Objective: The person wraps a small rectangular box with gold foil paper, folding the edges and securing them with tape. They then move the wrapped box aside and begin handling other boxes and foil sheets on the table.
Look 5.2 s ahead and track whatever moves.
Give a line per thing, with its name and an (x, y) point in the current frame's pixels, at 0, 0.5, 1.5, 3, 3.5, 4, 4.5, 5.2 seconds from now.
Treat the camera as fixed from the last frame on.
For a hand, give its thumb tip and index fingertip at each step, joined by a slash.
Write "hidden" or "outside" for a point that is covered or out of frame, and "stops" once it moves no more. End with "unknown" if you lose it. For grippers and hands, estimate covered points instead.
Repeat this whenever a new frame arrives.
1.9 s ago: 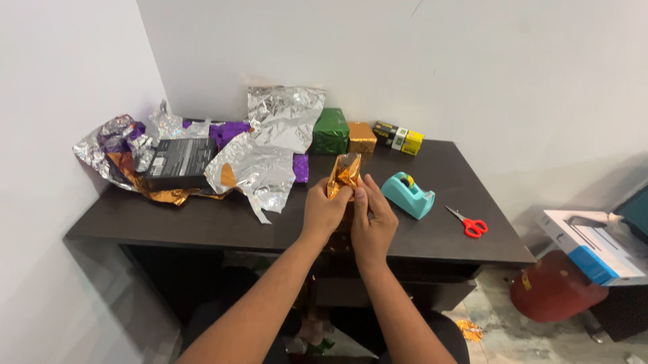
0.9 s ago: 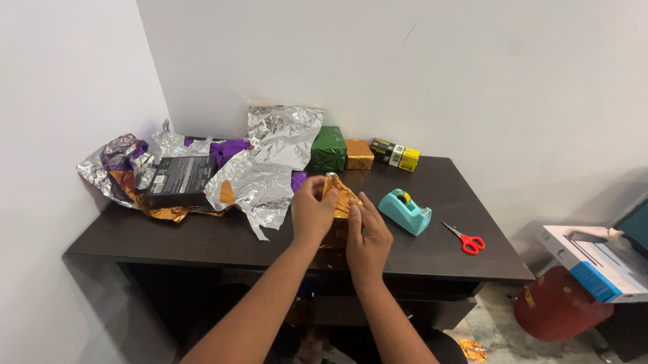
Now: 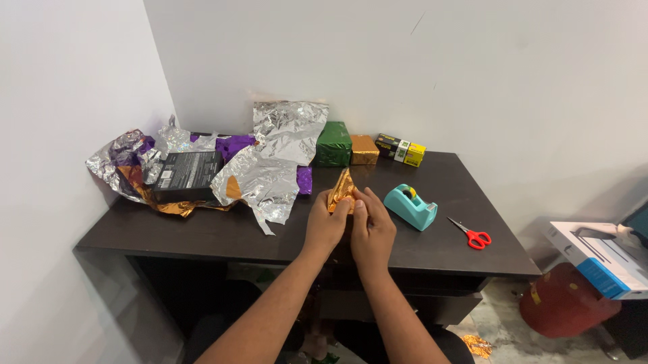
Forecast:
left hand: (347, 198)/(342, 194) (344, 198)/(342, 195) (343, 198)/(342, 194) (340, 195)/(330, 192) (345, 193)/(342, 174) (343, 192)/(334, 168) stops
right hand: (360, 202)/(357, 191) (361, 201)/(350, 204) (356, 201)/(344, 202) (357, 201)/(345, 203) (357, 201)/(346, 202) (356, 201)/(349, 200) (355, 201)/(352, 195) (339, 213)/(336, 195)

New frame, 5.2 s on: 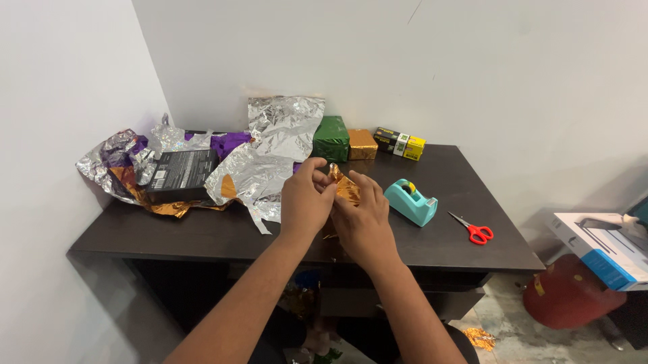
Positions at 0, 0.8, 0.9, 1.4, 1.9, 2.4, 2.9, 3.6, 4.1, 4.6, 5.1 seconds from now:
small box wrapped in gold foil: (341, 205) (349, 206) (347, 207) (342, 213) (342, 217) (342, 218) (342, 220) (342, 219) (345, 211) (343, 211) (342, 215)
left hand: (334, 186)/(325, 163) (335, 192)/(331, 172) (332, 191)/(323, 168) (330, 194)/(317, 172) (329, 196)/(316, 181) (331, 198)/(327, 195) (335, 197)/(332, 195) (337, 208)/(333, 197) (337, 216)/(336, 203) stops
right hand: (335, 211)/(332, 192) (371, 187)/(373, 165) (363, 188)/(362, 165) (340, 197)/(339, 189) (337, 195)/(332, 187) (339, 191)/(334, 186) (339, 187)/(339, 191) (357, 202)/(375, 168) (343, 222)/(363, 179) (349, 177)/(360, 163) (340, 185)/(345, 184)

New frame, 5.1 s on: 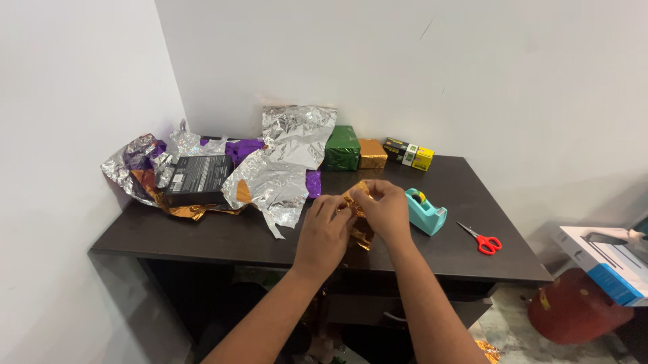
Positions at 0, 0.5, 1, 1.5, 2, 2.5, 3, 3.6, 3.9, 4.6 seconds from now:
left hand: (354, 219)/(351, 209) (354, 220)/(354, 206) (355, 210)/(350, 206) (348, 203)/(353, 206) (348, 201)/(353, 197) (350, 202)/(355, 197) (352, 206)/(356, 199) (357, 215)/(356, 202) (348, 205)/(357, 200) (346, 208)/(353, 205)
right hand: (355, 190)/(360, 190) (360, 193)/(367, 189) (367, 193)/(360, 198) (367, 191)/(359, 198) (363, 200)/(358, 196) (364, 202)/(357, 196) (364, 201)/(357, 197) (364, 203)/(357, 197) (366, 203)/(359, 197) (366, 209)/(358, 205)

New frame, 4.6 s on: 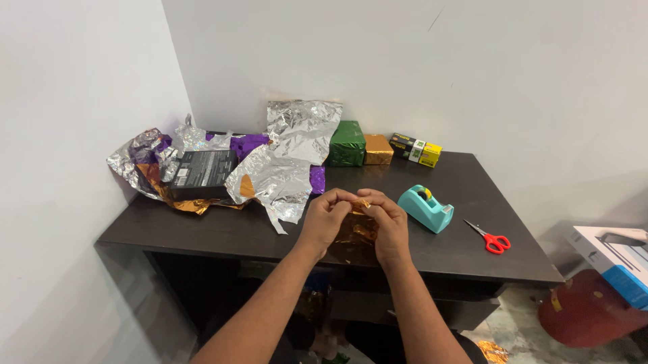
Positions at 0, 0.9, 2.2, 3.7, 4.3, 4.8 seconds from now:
small box wrapped in gold foil: (356, 221) (359, 218) (357, 214) (353, 192) stops
teal tape dispenser: (425, 209) (425, 209) (425, 209) (419, 205) (421, 203) (408, 223)
left hand: (348, 206)/(356, 204) (349, 201)/(357, 204) (351, 203)/(352, 206) (359, 193)/(338, 172) (358, 191)/(340, 178) (358, 193)/(340, 180)
right hand: (369, 207)/(361, 203) (377, 207)/(364, 209) (364, 205)/(367, 188) (441, 202)/(442, 204) (446, 199)/(447, 202) (428, 202)/(431, 203)

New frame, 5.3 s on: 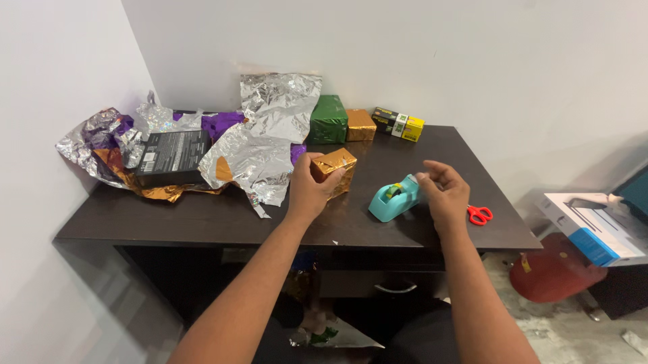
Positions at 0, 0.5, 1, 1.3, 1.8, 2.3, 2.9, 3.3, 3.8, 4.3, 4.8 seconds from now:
teal tape dispenser: (395, 199) (396, 199) (395, 199) (395, 198) (395, 199) (394, 199) (394, 196) (387, 188) (396, 185) stops
right hand: (421, 175)/(424, 164) (433, 169)/(423, 175) (420, 174)/(421, 177) (425, 171)/(426, 176) (435, 168)/(433, 172) (427, 172)/(426, 177) (421, 177)/(423, 182) (428, 175)/(429, 178) (430, 166)/(435, 167) (387, 166)/(381, 168) (388, 176)/(375, 179)

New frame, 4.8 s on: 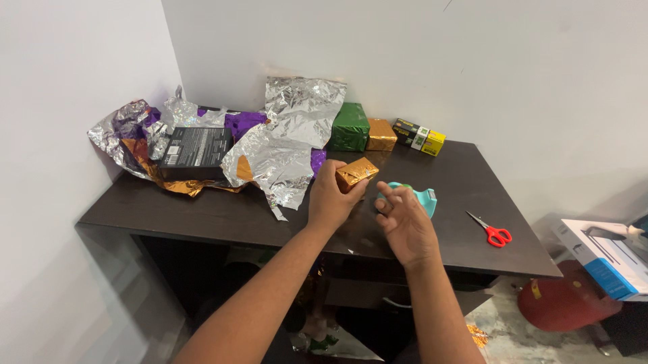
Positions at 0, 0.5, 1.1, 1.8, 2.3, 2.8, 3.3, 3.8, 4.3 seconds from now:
strip of clear tape: hidden hidden (372, 198) (375, 198) (375, 197) (373, 194) (374, 191) (380, 181) (364, 181)
right hand: (411, 192)/(398, 193) (392, 198)/(384, 187) (388, 205)/(380, 191) (389, 202)/(381, 192) (384, 204)/(384, 189) (381, 205)/(385, 183) (381, 203)/(381, 191) (388, 180)/(391, 176) (368, 184)/(369, 177)

